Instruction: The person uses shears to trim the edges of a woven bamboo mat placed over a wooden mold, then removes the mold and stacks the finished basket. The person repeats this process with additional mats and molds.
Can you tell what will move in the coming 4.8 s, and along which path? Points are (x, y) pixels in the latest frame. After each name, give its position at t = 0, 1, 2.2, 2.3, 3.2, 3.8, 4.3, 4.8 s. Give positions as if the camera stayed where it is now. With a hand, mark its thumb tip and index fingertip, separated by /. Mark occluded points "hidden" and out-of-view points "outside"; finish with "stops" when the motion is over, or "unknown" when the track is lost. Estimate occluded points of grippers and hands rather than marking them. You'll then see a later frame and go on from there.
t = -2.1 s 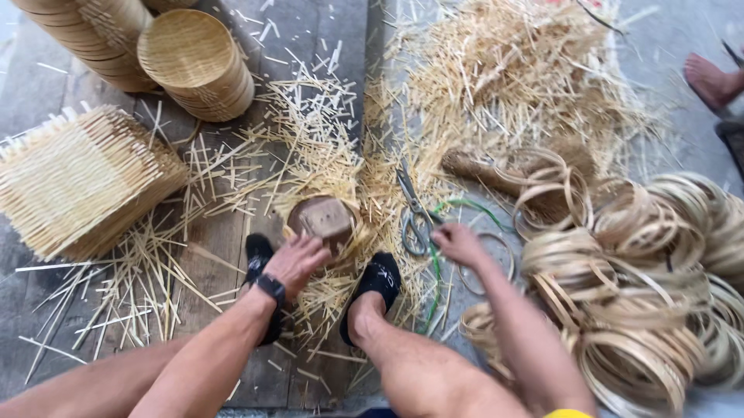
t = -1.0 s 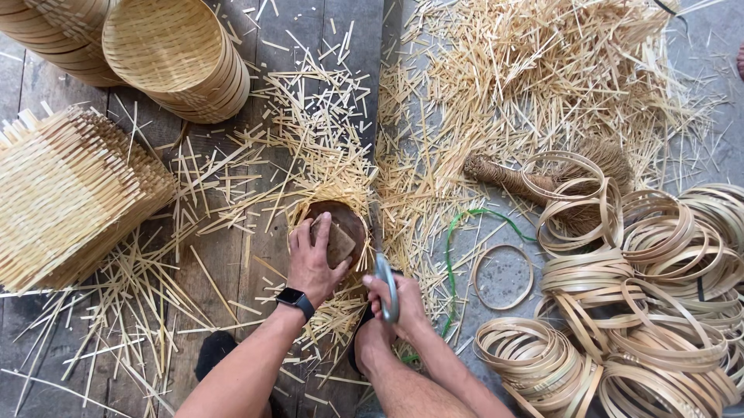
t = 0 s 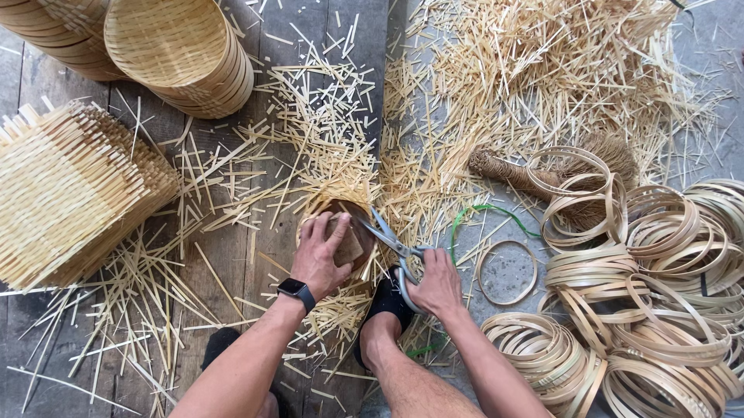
metal shears: (398, 250) (395, 229) (400, 236) (401, 235) (398, 232) (390, 232) (400, 232) (398, 232)
round wooden mold with block handle: (342, 236) (345, 246) (344, 244) (346, 243) (340, 245) (344, 250) stops
shallow round woven bamboo basket: (339, 236) (344, 244) (341, 244) (343, 243) (337, 245) (342, 249) stops
left hand: (347, 269)/(349, 214) (338, 271)/(365, 221) (338, 266)/(349, 223) (339, 267)/(353, 223) (352, 277)/(341, 216) (332, 285)/(367, 232) (344, 281)/(352, 226) (347, 290)/(364, 242)
right hand: (398, 272)/(426, 262) (410, 242)/(424, 234) (418, 242)/(426, 238) (414, 246)/(425, 237) (412, 247)/(427, 237) (406, 247)/(416, 235) (414, 240)/(427, 240) (415, 238)/(428, 239)

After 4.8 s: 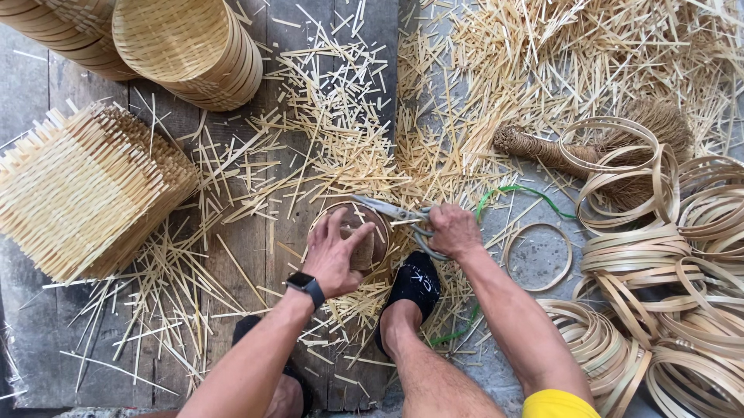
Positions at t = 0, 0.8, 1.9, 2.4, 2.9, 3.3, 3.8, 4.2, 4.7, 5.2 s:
metal shears: (407, 216) (453, 191) stops
round wooden mold with block handle: (353, 238) (347, 244) (361, 250) (354, 232) (374, 243) (386, 238) (402, 250) (390, 263) stops
shallow round woven bamboo basket: (350, 238) (348, 240) (361, 248) (353, 232) (358, 229) (372, 221) (324, 221) (308, 217) (192, 23) (166, 4)
left hand: (355, 276)/(371, 228) (337, 206)/(325, 196) (329, 237)/(323, 235) (334, 251)/(338, 250) (358, 238)/(352, 217) (366, 220)/(363, 206) (301, 187)/(309, 197) (341, 255)/(331, 216) (205, 85)/(220, 74) (179, 69)/(197, 53)
right hand: (427, 222)/(440, 223) (443, 224)/(468, 201) (392, 245)/(394, 243) (386, 247)/(385, 248) (368, 254)/(388, 222) (373, 248)/(392, 223) (422, 257)/(402, 238) (405, 273)/(402, 246) (411, 269)/(405, 242) (417, 261)/(409, 240)

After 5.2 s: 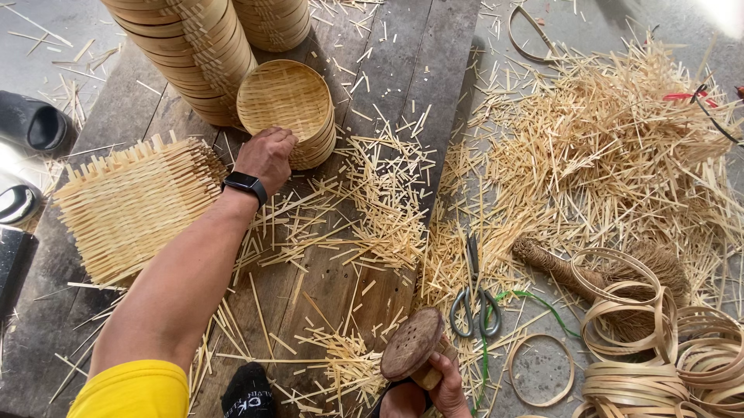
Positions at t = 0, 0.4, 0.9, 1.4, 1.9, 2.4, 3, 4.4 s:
round wooden mold with block handle: (415, 346) (397, 327) (370, 297) (370, 295) (370, 295) hidden hidden hidden
woven bamboo mat: (137, 207) (137, 207) (137, 207) (152, 201) (138, 198) (369, 291) (366, 291) (365, 311)
thin bamboo hoop: (542, 370) (542, 370) (542, 370) (542, 370) (542, 370) (542, 370) (542, 370) (424, 378)
left hand: (277, 146)/(293, 138) (362, 270)/(349, 256) (278, 247)/(267, 213) (168, 249)/(149, 223) (112, 185)/(110, 198) (365, 345)/(375, 322) (339, 287)/(314, 265) (383, 298)/(395, 371)
right hand: (437, 352)/(429, 330) (418, 339)/(404, 304) (401, 315)/(393, 322) (412, 326)/(401, 326) (414, 320)/(402, 320) (408, 306)/(411, 297) (432, 307)/(437, 299) (402, 382)/(407, 367)

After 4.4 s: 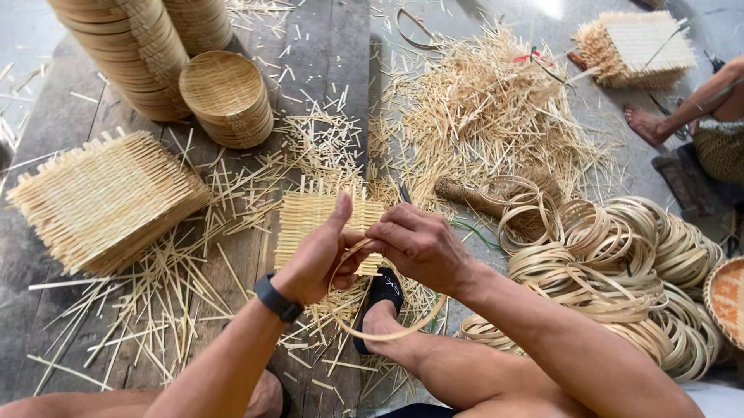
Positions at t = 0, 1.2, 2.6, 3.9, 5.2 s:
woven bamboo mat: (325, 232) (325, 232) (325, 232) (324, 217) (325, 214)
thin bamboo hoop: (386, 290) (338, 245) (327, 245) (330, 248) (326, 261)
left hand: (342, 199)/(361, 252) (297, 192)/(305, 206) (293, 236)/(290, 229) (317, 213)/(318, 208) (322, 209)/(316, 221)
right hand: (367, 247)/(368, 233) (390, 208)/(382, 225) (362, 239)/(364, 236) (316, 291)/(320, 226) (336, 207)/(340, 228)

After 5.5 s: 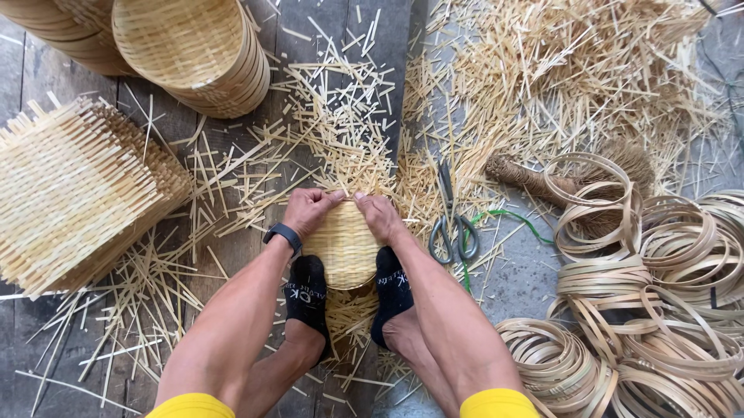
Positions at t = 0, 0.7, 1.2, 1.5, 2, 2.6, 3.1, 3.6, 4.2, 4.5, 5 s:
metal shears: (451, 218) (451, 218) (451, 218) (450, 215) (414, 259) (399, 243) (409, 243) (414, 238) (402, 237) stops
round wooden mold with block handle: hidden (369, 226) (355, 250) (356, 242) (340, 246) (353, 247) (351, 253) (352, 251) (359, 258) (349, 253) (357, 254)
woven bamboo mat: (345, 240) (375, 243) (352, 249) (357, 243) (341, 245) (351, 242) (347, 249) (350, 247) (355, 254) (349, 250) (355, 250)
left hand: (340, 196)/(332, 211) (367, 273)/(366, 259) (381, 264)/(344, 218) (383, 271)/(374, 228) (364, 266)/(320, 223) (366, 272)/(339, 223) (342, 278)/(360, 228) (372, 273)/(338, 226) (354, 289)/(367, 236) (368, 268)/(323, 226) (360, 280)/(360, 223)
right hand: (360, 193)/(368, 217) (506, 267)/(521, 266) (446, 256)/(465, 240) (446, 249)/(459, 234) (409, 277)/(433, 268) (407, 250)/(425, 250) (419, 243)/(432, 243) (426, 243)/(437, 242) (416, 248)/(430, 238) stops

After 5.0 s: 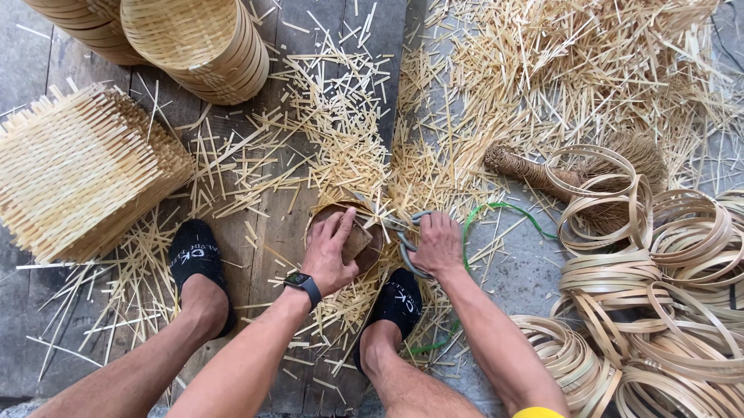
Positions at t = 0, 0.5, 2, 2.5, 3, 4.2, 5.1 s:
metal shears: (399, 226) (401, 229) (453, 216) stops
round wooden mold with block handle: (348, 238) (345, 241) (354, 242) (351, 251) (351, 251) (343, 247) (359, 249)
woven bamboo mat: (346, 235) (343, 239) (353, 239) (350, 248) (352, 249) (344, 249) (354, 238)
left hand: (351, 264)/(351, 207) (332, 266)/(365, 222) (373, 249)/(330, 187) (364, 218)/(349, 209) (367, 216)/(359, 207) (325, 262)/(329, 259) (342, 222)/(344, 215)
right hand: (411, 238)/(429, 229) (418, 235)/(425, 229) (390, 226)/(394, 207) (385, 245)/(386, 241) (387, 245)/(389, 247) (374, 260)/(372, 265) (351, 247)/(366, 235)

